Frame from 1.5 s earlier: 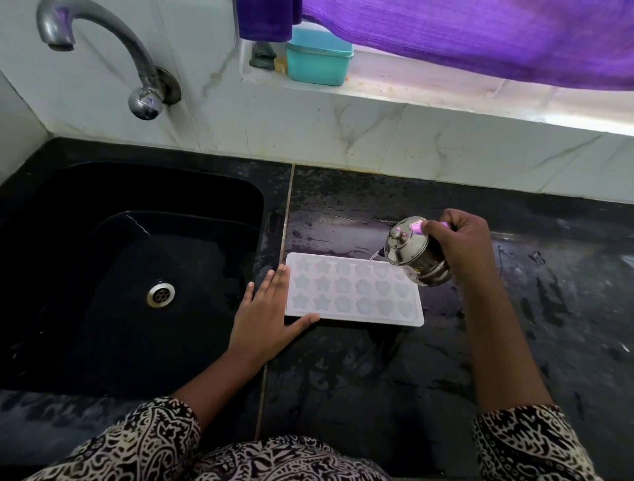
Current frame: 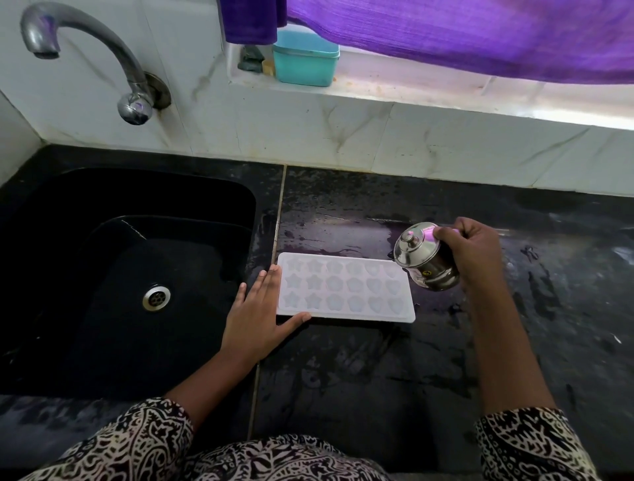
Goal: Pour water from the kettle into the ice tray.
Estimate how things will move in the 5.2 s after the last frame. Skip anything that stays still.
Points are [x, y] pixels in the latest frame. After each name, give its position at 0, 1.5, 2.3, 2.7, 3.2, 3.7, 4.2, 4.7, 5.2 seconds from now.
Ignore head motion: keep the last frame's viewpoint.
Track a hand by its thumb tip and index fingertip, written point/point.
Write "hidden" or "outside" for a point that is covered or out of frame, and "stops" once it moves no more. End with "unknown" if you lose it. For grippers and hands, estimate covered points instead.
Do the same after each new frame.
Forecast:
small steel kettle with lid: [427, 256] [427, 251] [427, 248] [435, 249] [443, 259] [448, 257] stops
right hand: [435, 231]/[449, 240] [432, 220]/[450, 233] [434, 219]/[453, 231] [452, 222]/[472, 234] [452, 234]/[468, 244] [452, 230]/[472, 241] [451, 229]/[473, 241] [453, 227]/[474, 238] [455, 226]/[475, 238]

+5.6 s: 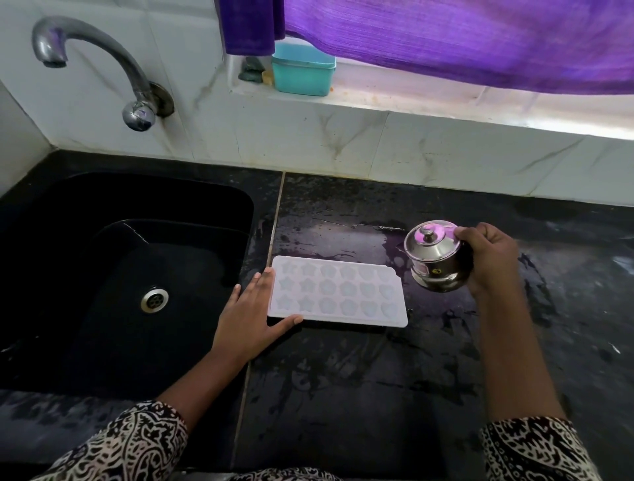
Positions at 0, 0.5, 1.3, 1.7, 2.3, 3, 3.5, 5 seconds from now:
small steel kettle with lid: [437, 256] [425, 263] [421, 259] [352, 255] [324, 258] [325, 253] [323, 250] [349, 260]
right hand: [455, 231]/[472, 243] [438, 238]/[451, 250] [441, 238]/[456, 249] [365, 233]/[380, 242] [327, 234]/[343, 244] [325, 228]/[340, 240] [326, 225]/[340, 235] [357, 234]/[374, 245]

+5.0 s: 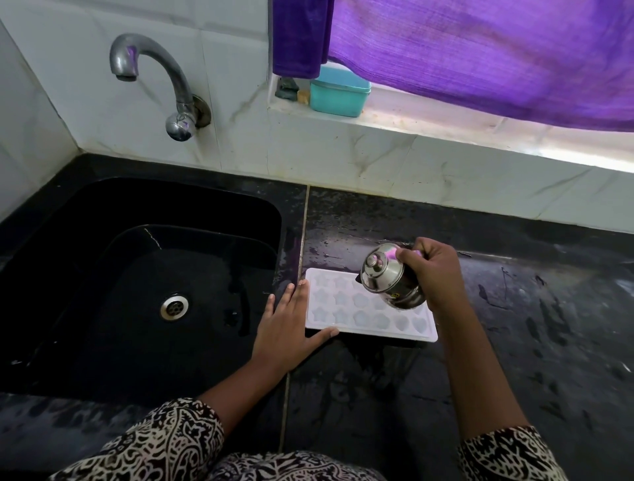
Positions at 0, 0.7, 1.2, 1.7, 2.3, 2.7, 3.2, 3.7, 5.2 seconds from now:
small steel kettle with lid: [392, 276] [393, 271] [393, 267] [392, 268] [392, 268] [393, 271] [410, 277] [412, 280] [415, 273]
right hand: [399, 251]/[418, 262] [397, 245]/[415, 258] [397, 243]/[414, 255] [395, 244]/[414, 256] [395, 243]/[411, 255] [400, 246]/[421, 258] [424, 256]/[440, 267] [419, 257]/[437, 269] [419, 250]/[437, 263]

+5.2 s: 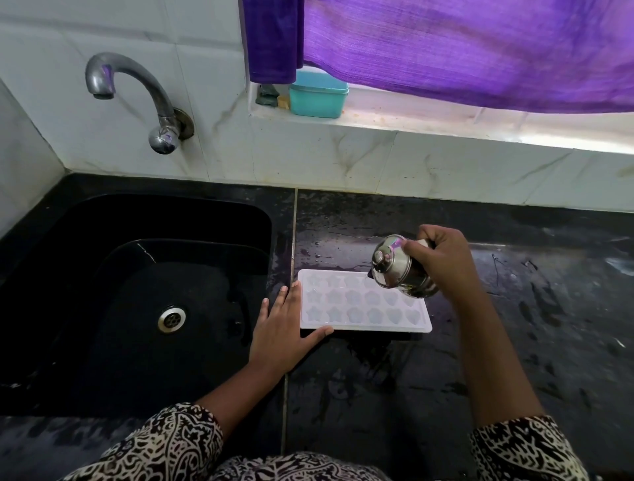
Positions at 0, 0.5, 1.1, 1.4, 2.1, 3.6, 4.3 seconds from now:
small steel kettle with lid: [401, 266] [403, 266] [403, 264] [410, 265] [421, 277] [428, 272] [431, 269]
right hand: [404, 242]/[422, 254] [405, 243]/[419, 254] [406, 239]/[423, 251] [425, 242]/[443, 254] [425, 254]/[445, 266] [424, 246]/[446, 259] [430, 242]/[450, 255]

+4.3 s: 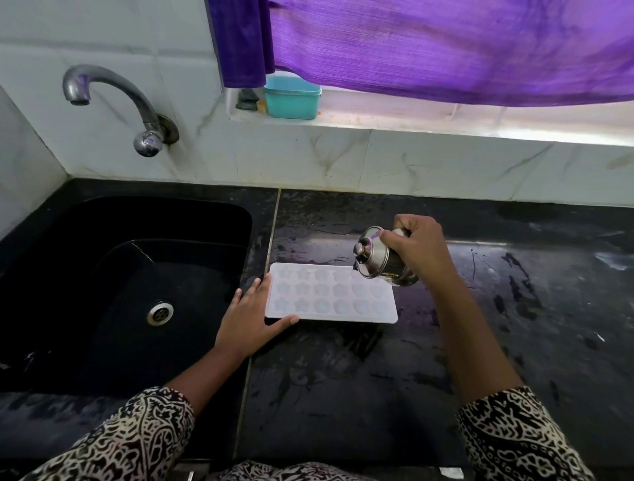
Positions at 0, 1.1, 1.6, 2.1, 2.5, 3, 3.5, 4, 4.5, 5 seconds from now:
small steel kettle with lid: [383, 257] [402, 264] [407, 273] [401, 269] [399, 264] [395, 262] [394, 261] [399, 259] [402, 256] [411, 264]
right hand: [383, 231]/[399, 242] [416, 241]/[432, 252] [411, 251]/[432, 265] [403, 246]/[422, 258] [402, 242]/[416, 254] [394, 238]/[409, 251] [392, 236]/[406, 247] [398, 236]/[411, 246] [401, 230]/[415, 242] [416, 239]/[437, 250]

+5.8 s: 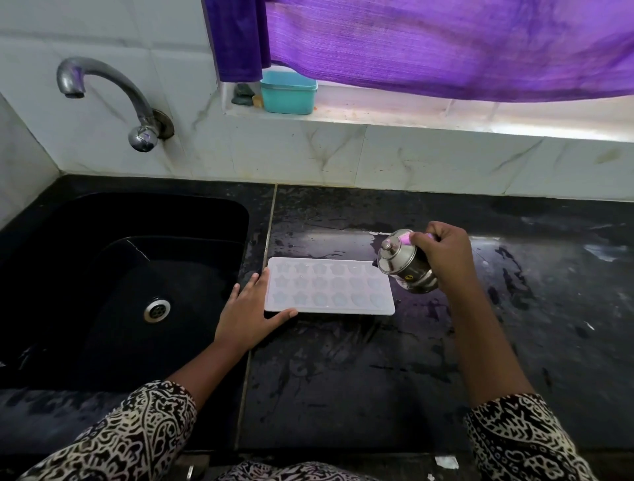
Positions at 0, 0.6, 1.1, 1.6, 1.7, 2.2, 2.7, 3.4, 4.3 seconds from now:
small steel kettle with lid: [408, 261] [423, 263] [423, 256] [424, 254] [424, 254] [423, 253] [426, 255] [419, 262] [337, 255]
right hand: [411, 236]/[430, 246] [426, 239]/[438, 250] [423, 231]/[437, 243] [424, 228]/[433, 240] [424, 229]/[434, 240] [422, 226]/[432, 237] [429, 229]/[441, 239] [420, 237]/[432, 248] [342, 232]/[359, 238]

